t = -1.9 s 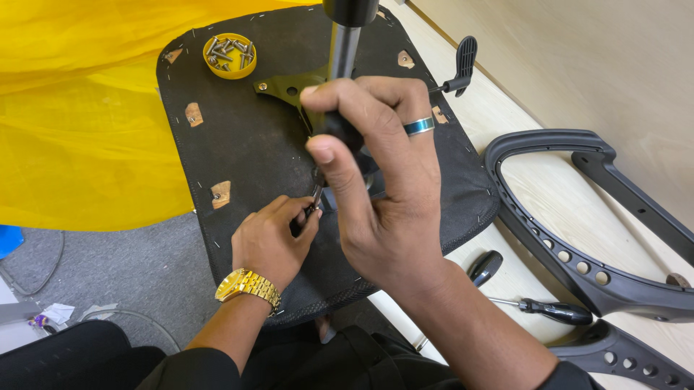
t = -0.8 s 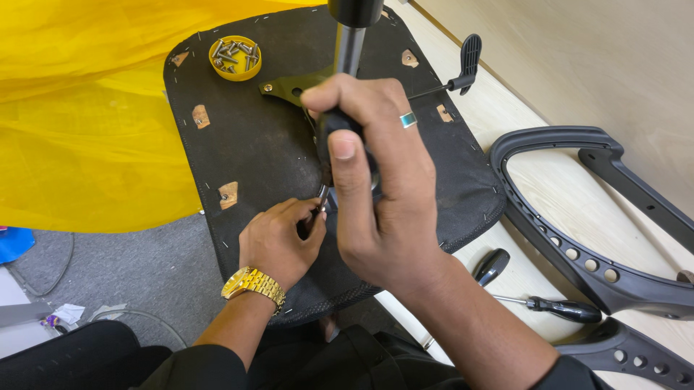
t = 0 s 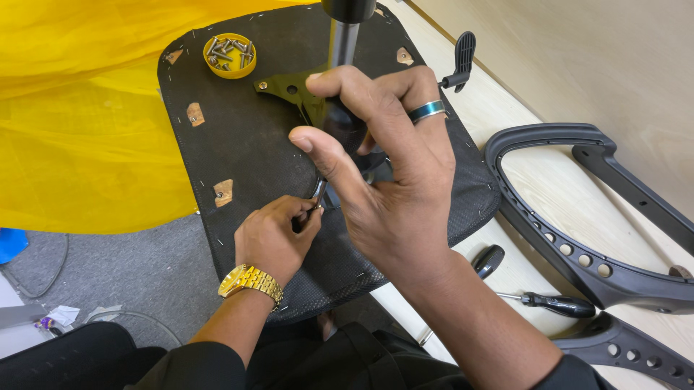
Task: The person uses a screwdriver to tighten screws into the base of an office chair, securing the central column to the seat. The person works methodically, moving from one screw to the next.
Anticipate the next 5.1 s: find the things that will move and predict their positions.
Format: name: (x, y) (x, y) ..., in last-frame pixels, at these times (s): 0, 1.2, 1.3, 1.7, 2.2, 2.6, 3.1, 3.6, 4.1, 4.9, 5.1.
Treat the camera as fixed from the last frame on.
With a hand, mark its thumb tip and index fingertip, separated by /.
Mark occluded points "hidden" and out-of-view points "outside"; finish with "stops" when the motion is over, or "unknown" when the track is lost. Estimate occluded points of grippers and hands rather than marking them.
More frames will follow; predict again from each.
long black-handled screwdriver: (339, 139) (423, 227) (424, 224) (406, 221) (402, 237) (404, 251) stops
right hand: (296, 139)/(320, 86) (384, 103)/(379, 96) (382, 102)/(376, 95) (382, 113)/(376, 100) (402, 139)/(393, 138) (390, 167)/(377, 165) stops

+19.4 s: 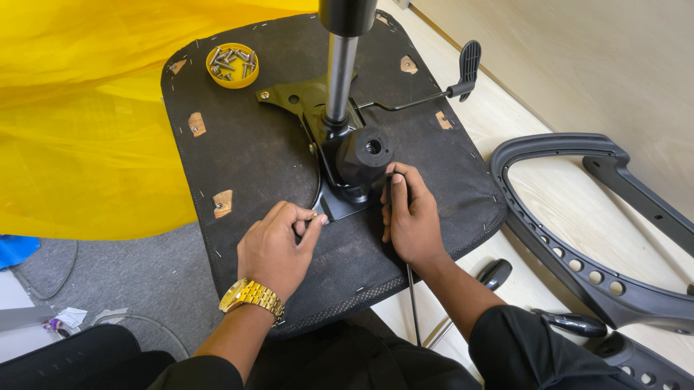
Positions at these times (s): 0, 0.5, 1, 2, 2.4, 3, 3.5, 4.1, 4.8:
left hand: (323, 221)/(311, 228) (320, 217)/(316, 219) (322, 220)/(319, 218) (317, 220)/(320, 210) (323, 219)/(316, 218) (322, 218)/(314, 217) (319, 218)/(321, 213) (321, 216)/(322, 213) (326, 216)/(316, 218)

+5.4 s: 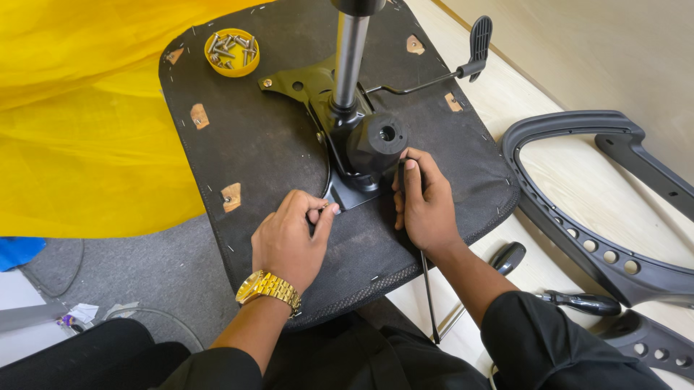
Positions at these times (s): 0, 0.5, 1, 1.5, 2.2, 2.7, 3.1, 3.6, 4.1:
left hand: (335, 210)/(320, 213) (334, 210)/(322, 215) (336, 210)/(317, 218) (340, 215)/(325, 199) (338, 219)/(324, 206) (329, 212)/(327, 207) (336, 212)/(322, 214) (332, 210)/(328, 211) (334, 213)/(327, 201)

